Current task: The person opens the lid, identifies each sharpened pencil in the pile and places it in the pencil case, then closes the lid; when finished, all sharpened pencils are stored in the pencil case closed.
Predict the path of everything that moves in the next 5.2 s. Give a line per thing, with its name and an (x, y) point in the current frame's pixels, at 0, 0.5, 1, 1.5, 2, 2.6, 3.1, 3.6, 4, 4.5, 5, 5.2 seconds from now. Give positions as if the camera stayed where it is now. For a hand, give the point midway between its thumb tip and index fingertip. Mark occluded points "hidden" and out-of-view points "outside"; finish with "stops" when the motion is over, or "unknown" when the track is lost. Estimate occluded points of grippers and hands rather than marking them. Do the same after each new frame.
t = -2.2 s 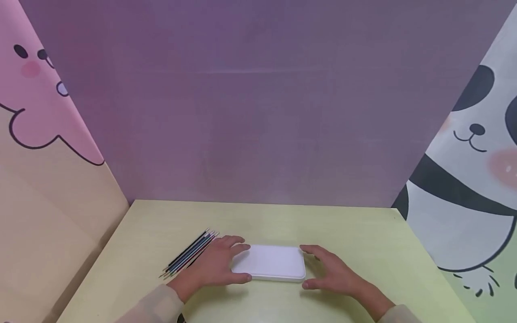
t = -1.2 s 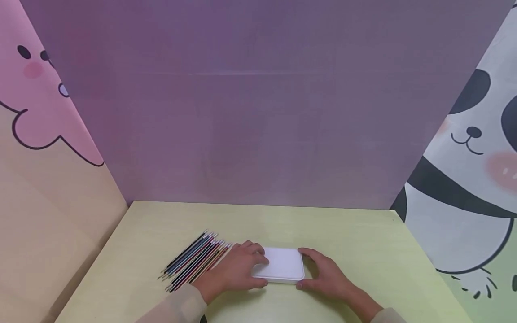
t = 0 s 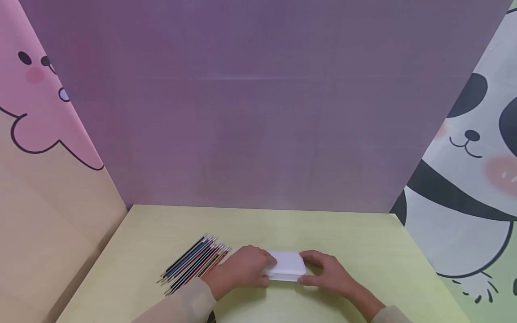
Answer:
white plastic pencil case: (270, 266) (269, 266) (270, 267) (270, 266) (269, 263) (270, 260) (269, 256) stops
left hand: (275, 270) (275, 269) (270, 266) (247, 257) (246, 241) (249, 230) (249, 223) (250, 222) (244, 225) (214, 232) (203, 243) (202, 246)

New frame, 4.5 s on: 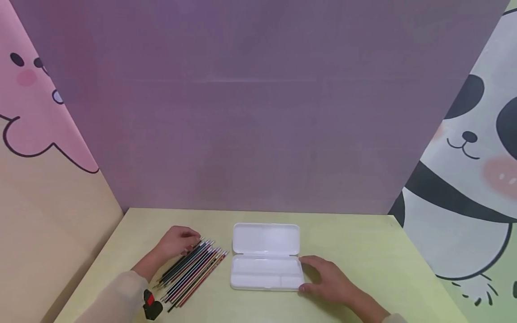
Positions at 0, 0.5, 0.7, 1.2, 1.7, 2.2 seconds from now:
black pencil: (181, 259) (181, 259) (181, 259) (179, 260) (180, 261) (191, 248)
left hand: (212, 235) (200, 247) (200, 250) (198, 251) (198, 251) (208, 240)

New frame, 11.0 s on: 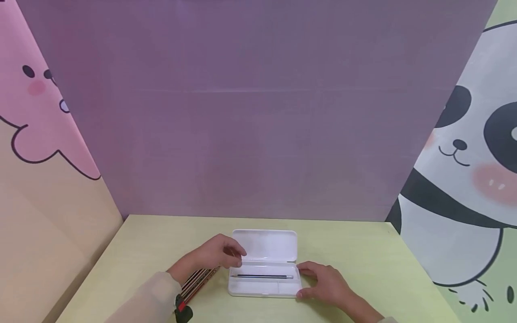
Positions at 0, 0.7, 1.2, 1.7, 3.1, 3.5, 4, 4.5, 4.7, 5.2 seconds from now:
dark blue pencil: hidden (183, 271) (183, 271) (182, 269) (219, 247) (254, 251) (267, 263) (266, 271) stops
left hand: (253, 256) (204, 253) (199, 258) (200, 260) (230, 244) (261, 250) (275, 262) (272, 267) stops

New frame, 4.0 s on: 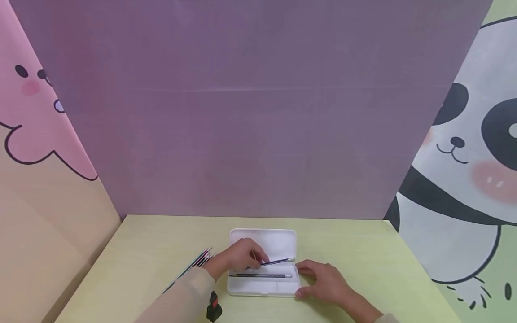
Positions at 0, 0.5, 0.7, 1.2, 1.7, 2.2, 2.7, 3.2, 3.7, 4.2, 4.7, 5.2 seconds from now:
teal pencil: (186, 272) (186, 272) (186, 272) (186, 272) (186, 272) (186, 272) (186, 272) (186, 272) (181, 272) (182, 270) (186, 259) (224, 246)
left hand: (273, 261) (271, 266) (270, 267) (270, 267) (265, 263) (234, 253) (206, 255) (202, 261) (200, 262) (202, 260) (205, 251) (237, 243)

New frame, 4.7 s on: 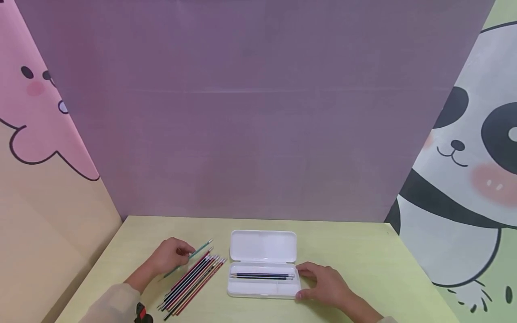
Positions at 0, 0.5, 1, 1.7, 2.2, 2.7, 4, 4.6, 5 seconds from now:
teal pencil: (187, 259) (224, 247) (257, 257) (265, 269) stops
left hand: (205, 252) (238, 244) (269, 254) (276, 266) (274, 266) (273, 268) (208, 257) (201, 263) (203, 263)

